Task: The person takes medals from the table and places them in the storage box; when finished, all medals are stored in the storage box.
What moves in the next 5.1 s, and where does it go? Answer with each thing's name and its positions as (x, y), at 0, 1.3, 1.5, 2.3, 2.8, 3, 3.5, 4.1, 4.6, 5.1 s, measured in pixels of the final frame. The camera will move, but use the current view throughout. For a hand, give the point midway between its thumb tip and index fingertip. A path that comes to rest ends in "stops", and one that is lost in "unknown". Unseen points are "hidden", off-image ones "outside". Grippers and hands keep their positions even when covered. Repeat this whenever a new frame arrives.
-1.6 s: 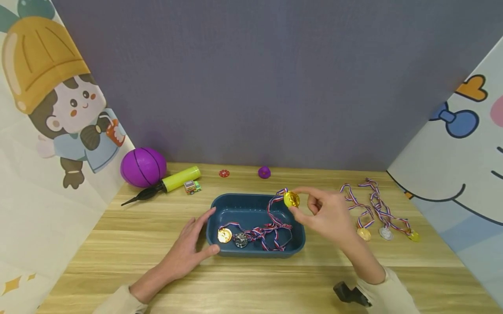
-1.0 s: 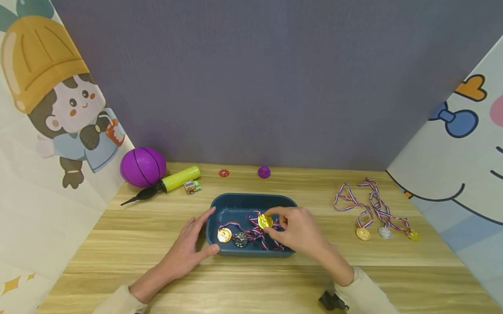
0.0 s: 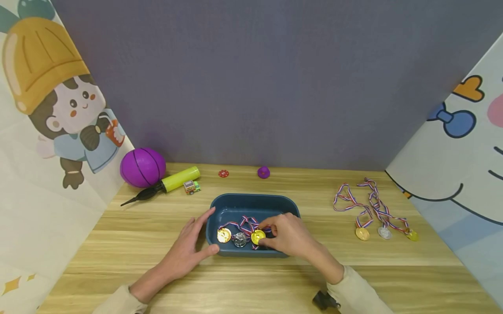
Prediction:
right hand: (259, 239) (301, 224) (312, 225) (347, 229) (362, 232) (365, 233) stops

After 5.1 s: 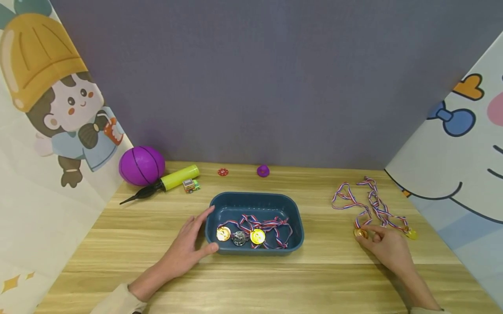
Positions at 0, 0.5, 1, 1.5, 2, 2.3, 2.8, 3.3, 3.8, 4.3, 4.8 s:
bronze medal with striped ribbon: (360, 233) (361, 227) (369, 217) (366, 201) (355, 188) (351, 182) (356, 169) (358, 158) (356, 141) (351, 120) (327, 134)
right hand: (363, 235) (363, 228) (372, 218) (370, 203) (356, 190) (353, 183) (359, 169) (361, 157) (361, 141) (355, 118) (327, 133)

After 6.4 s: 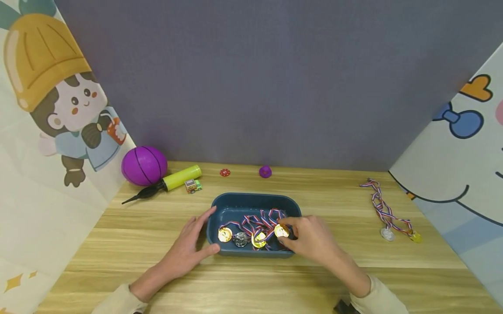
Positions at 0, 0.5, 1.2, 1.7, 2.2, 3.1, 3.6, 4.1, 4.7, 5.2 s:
gold medal with striped ribbon: (416, 237) (416, 237) (416, 237) (416, 237) (416, 237) (416, 237) (416, 237) (416, 237) (415, 236) (416, 225)
right hand: (281, 233) (283, 232) (311, 222) (340, 220) (363, 218) (396, 227) (393, 235) (418, 236) (422, 238) (424, 226)

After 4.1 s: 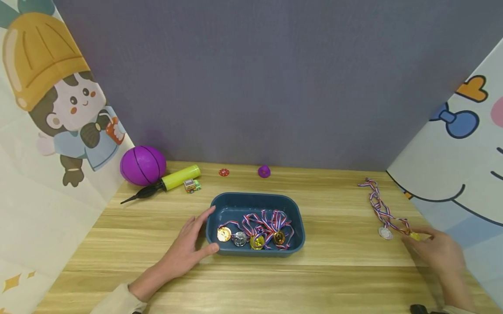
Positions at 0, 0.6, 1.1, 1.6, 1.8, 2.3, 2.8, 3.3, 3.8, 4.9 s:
gold medal with striped ribbon: (414, 235) (413, 235) (414, 224) (416, 212) (420, 205) (417, 192) (401, 182) (378, 177) (359, 175) (307, 198)
right hand: (415, 235) (419, 237) (421, 225) (425, 215) (429, 207) (426, 191) (407, 184) (385, 180) (364, 179) (310, 202)

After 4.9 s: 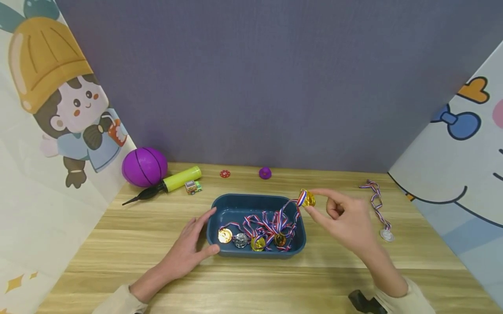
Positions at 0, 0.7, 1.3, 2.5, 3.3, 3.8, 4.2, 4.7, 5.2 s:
gold medal with striped ribbon: (307, 199) (290, 228) (290, 237) stops
right hand: (311, 203) (291, 231) (294, 229) (330, 220) (366, 221) (386, 222) (398, 226) (392, 236) (386, 232)

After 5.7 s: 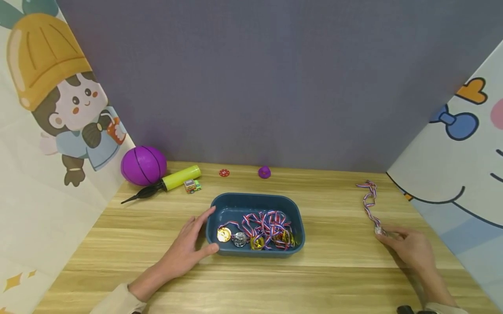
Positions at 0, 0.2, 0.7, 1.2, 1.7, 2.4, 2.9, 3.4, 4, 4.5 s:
silver medal with striped ribbon: (380, 231) (380, 231) (383, 220) (390, 208) (388, 192) (368, 179) (365, 174) (363, 169) (354, 169) (310, 188)
right hand: (384, 233) (384, 232) (387, 223) (395, 211) (393, 194) (373, 182) (370, 177) (369, 170) (359, 170) (311, 190)

